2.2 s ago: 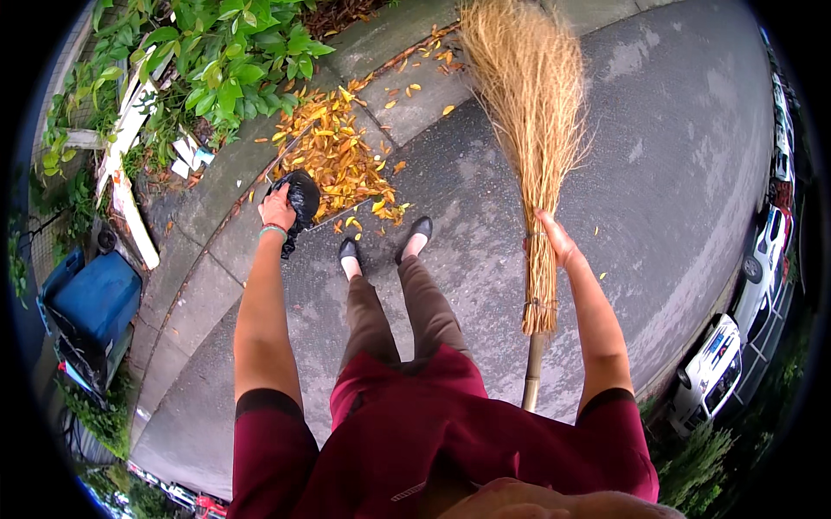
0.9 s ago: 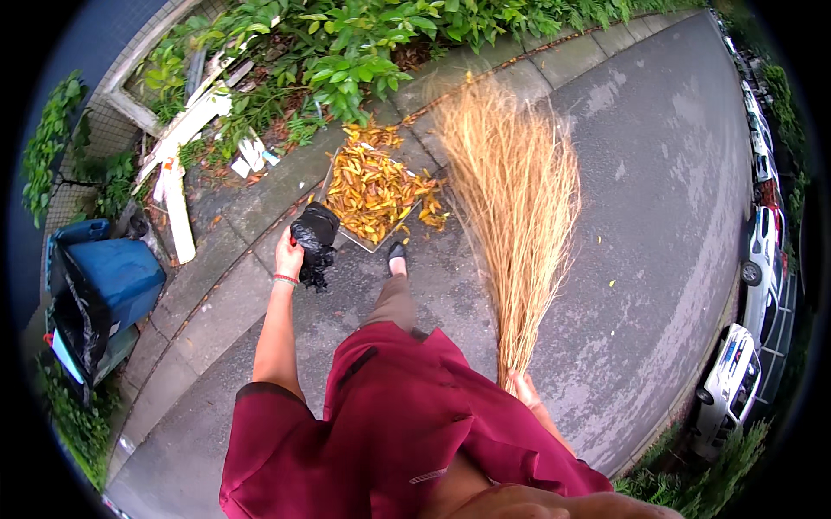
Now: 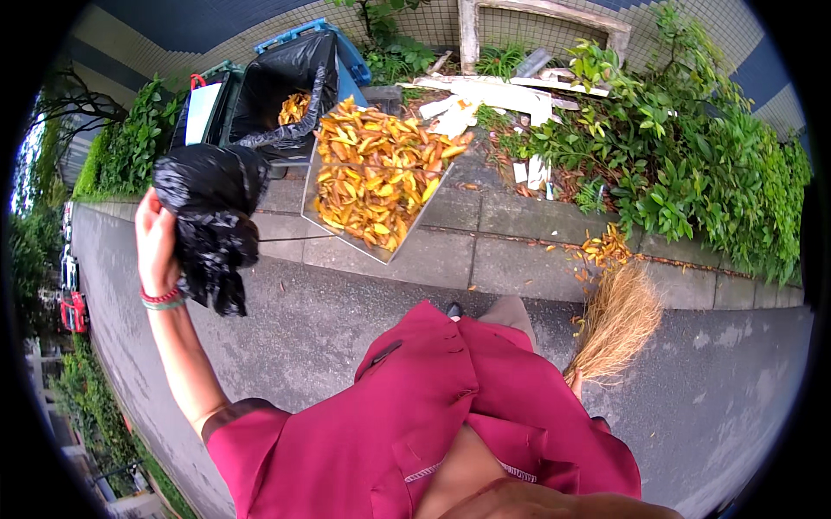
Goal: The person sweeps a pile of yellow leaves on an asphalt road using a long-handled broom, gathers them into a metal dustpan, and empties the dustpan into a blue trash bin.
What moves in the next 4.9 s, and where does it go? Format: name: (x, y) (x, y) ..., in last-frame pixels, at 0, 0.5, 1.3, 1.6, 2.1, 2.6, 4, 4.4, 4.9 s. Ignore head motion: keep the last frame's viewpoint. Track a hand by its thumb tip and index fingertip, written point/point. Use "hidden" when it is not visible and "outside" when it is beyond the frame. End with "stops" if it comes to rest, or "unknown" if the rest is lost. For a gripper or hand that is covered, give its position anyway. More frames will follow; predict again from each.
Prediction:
long-handled straw broom: (610, 331) (601, 287) (557, 260) (546, 283) (532, 347) (539, 420) (610, 500) (661, 431) (683, 408)
metal dustpan with bag-wrapped handle: (370, 188) (242, 146) (263, 128) (246, 135) (261, 79) (528, 187) (642, 357) (644, 369) (623, 350)
pile of yellow leaves: (377, 171) (241, 136) (277, 116) (293, 114) (293, 114) hidden hidden hidden hidden
left hand: (185, 194)/(189, 174) (118, 104)/(119, 107) (233, 44)/(235, 48) (240, 32)/(242, 37) outside (495, 34)/(485, 53) (696, 309)/(696, 298) (694, 321)/(693, 316) (642, 308)/(645, 293)
right hand: (587, 373)/(567, 377) (572, 303)/(554, 310) (513, 294)/(497, 302) (491, 318)/(479, 323) (488, 365)/(470, 352) (508, 428)/(502, 409) (601, 498)/(599, 489) (633, 461)/(627, 457) (669, 421)/(660, 418)

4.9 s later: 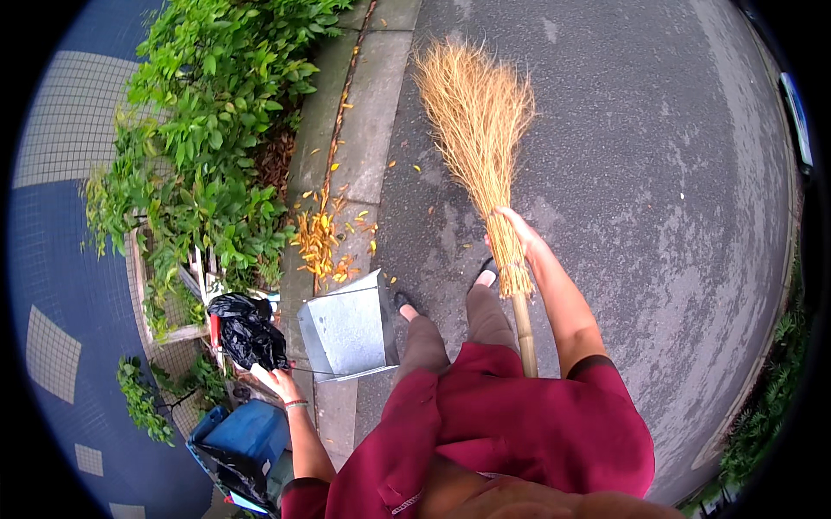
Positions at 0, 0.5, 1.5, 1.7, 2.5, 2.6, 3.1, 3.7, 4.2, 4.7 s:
long-handled straw broom: (486, 169) (359, 292) (375, 315) (353, 294) (365, 294) (372, 294) (377, 356) (430, 341) (384, 402) (364, 344)
metal dustpan with bag-wrapped handle: (347, 330) (332, 340) (332, 340) (332, 338) (316, 344) (319, 342) (324, 348) (325, 351) (320, 359) (324, 366)
smaller pile of yellow leaves: (318, 243) (318, 243) (318, 243) (318, 243) (318, 243) (318, 243) (297, 314) (321, 348) stops
left hand: (271, 362)/(260, 354) (304, 369)/(302, 362) (315, 377)/(314, 375) (322, 378)/(319, 375) (308, 374)/(302, 371) (311, 370)/(305, 366) (315, 367)/(308, 363) (300, 377)/(295, 370) (311, 380)/(307, 374) (309, 390)/(306, 385)
right hand: (497, 211)/(487, 226) (429, 375)/(433, 381) (414, 399)/(412, 405) (379, 353)/(389, 356) (388, 343)/(399, 351) (387, 339)/(408, 339) (430, 441)/(454, 423) (460, 454)/(473, 442) (417, 493)/(431, 485) (391, 405)/(401, 403)

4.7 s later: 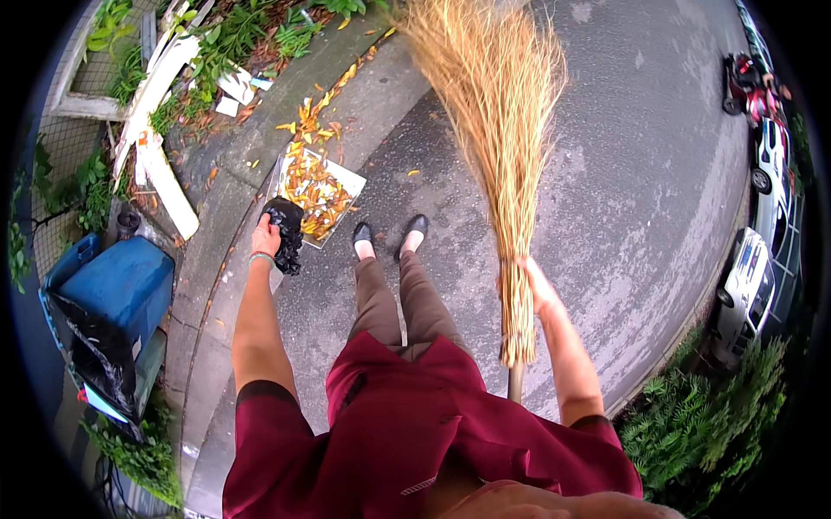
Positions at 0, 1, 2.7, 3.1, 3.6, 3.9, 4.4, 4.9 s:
long-handled straw broom: (504, 162) (489, 245) (361, 325) (401, 285) (348, 350) (416, 353) (336, 361) (360, 352)
metal dustpan with bag-wrapped handle: (317, 195) (308, 201) (256, 261) (259, 259) (254, 268) (265, 273) (249, 291) (245, 292)
smaller pile of yellow leaves: (313, 186) (313, 186) (268, 251) (268, 248) (264, 247) (269, 250) (254, 272) (254, 272)
left hand: (274, 226)/(270, 217) (277, 239)/(275, 244) (238, 285)/(238, 286) (240, 284)/(238, 283) (238, 286)/(235, 284) (226, 297)/(220, 287) (228, 312)/(224, 306) (227, 315)/(225, 312)
right hand: (517, 259)/(505, 263) (499, 413)/(486, 409) (423, 470)/(445, 443) (414, 413)/(416, 409) (411, 496)/(421, 473) (413, 471)/(406, 461) (366, 456)/(363, 456) (374, 456)/(362, 453)

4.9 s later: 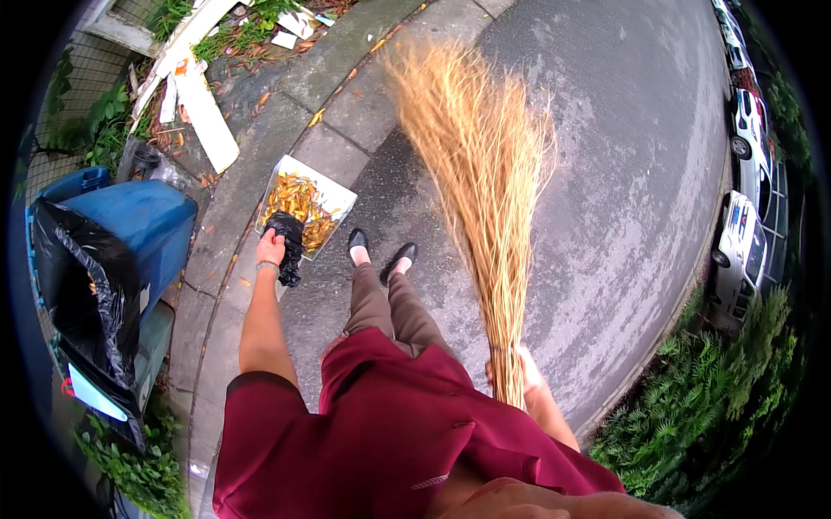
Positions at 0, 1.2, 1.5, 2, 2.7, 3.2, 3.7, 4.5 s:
long-handled straw broom: (487, 208) (483, 209) (475, 198) (355, 327) (364, 255) (304, 216) (289, 202) (265, 199)
metal dustpan with bag-wrapped handle: (306, 206) (298, 236) (289, 269) (250, 291) (227, 358) (177, 454) (89, 399) (84, 355)
smaller pile of yellow leaves: (300, 208) (294, 242) (285, 275) (252, 294) (227, 362) (171, 497) (87, 429) (81, 369)
left hand: (281, 236)/(277, 235) (260, 290)/(258, 286) (258, 309)/(252, 304) (261, 318)/(257, 319) (241, 405)/(238, 408) unknown
right hand: (515, 345)/(493, 356) (538, 329)/(509, 346) (514, 281)/(490, 295) (471, 445)/(472, 434) (452, 346)/(425, 357) (397, 261)/(373, 279) (348, 248)/(325, 268) (307, 278)/(280, 286)

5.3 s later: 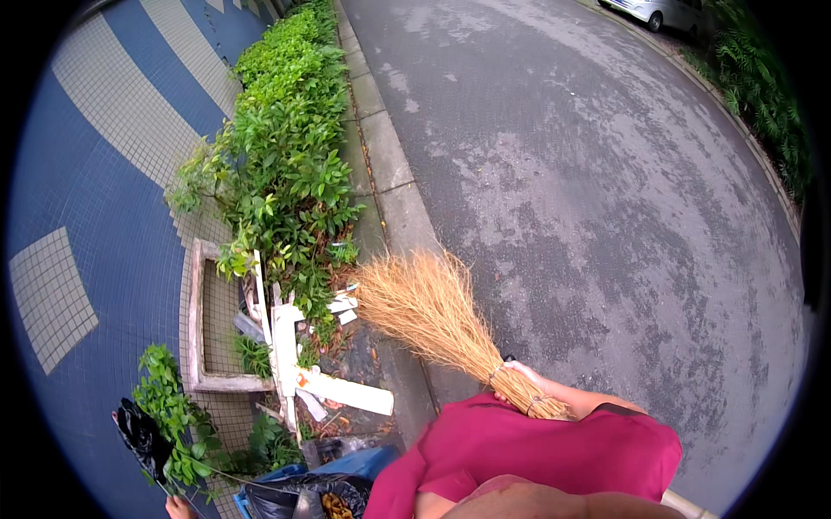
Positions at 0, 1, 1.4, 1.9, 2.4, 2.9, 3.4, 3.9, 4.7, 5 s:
long-handled straw broom: (441, 324) (519, 96) (537, 48) (485, 3) outside outside outside outside outside outside
metal dustpan with bag-wrapped handle: (305, 506) (416, 156) (454, 90) (456, 36) (447, 18) outside outside outside outside outside
left hand: (168, 487)/(176, 495) (381, 115)/(384, 122) (429, 72)/(430, 77) (445, 29)/(445, 33) (431, 18)/(433, 20) outside outside outside outside outside
right hand: (507, 363)/(493, 383) (548, 144)/(528, 152) (550, 73)/(532, 74) (498, 15)/(485, 17) (468, 5)/(461, 9) outside/(447, 3) outside outside outside outside

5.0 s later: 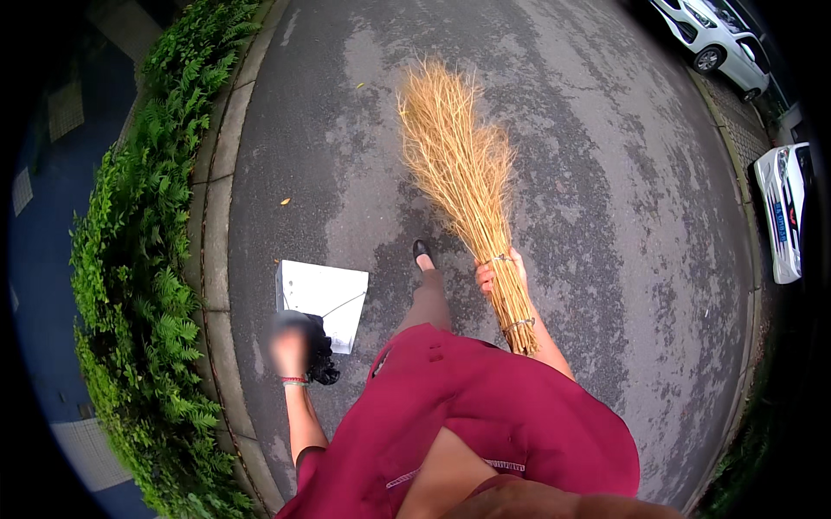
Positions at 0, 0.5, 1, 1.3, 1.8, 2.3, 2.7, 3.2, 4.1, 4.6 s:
long-handled straw broom: (474, 195) (498, 73) (394, 26) (388, 14) outside outside outside outside outside outside
metal dustpan with bag-wrapped handle: (322, 305) (347, 186) (361, 131) (364, 84) (348, 36) (339, 1) outside (315, 0) (306, 2) (298, 12)
left hand: (296, 334)/(297, 335) (279, 204)/(282, 207) (333, 162)/(333, 166) (338, 96)/(343, 94) (331, 38)/(337, 36) (318, 6)/(321, 5) outside (303, 3)/(303, 5) (296, 6)/(294, 9) (288, 14)/(287, 18)
right hand: (513, 248)/(480, 260) (517, 99)/(498, 112) (437, 23)/(447, 38) (425, 5)/(434, 14) outside outside outside outside outside outside

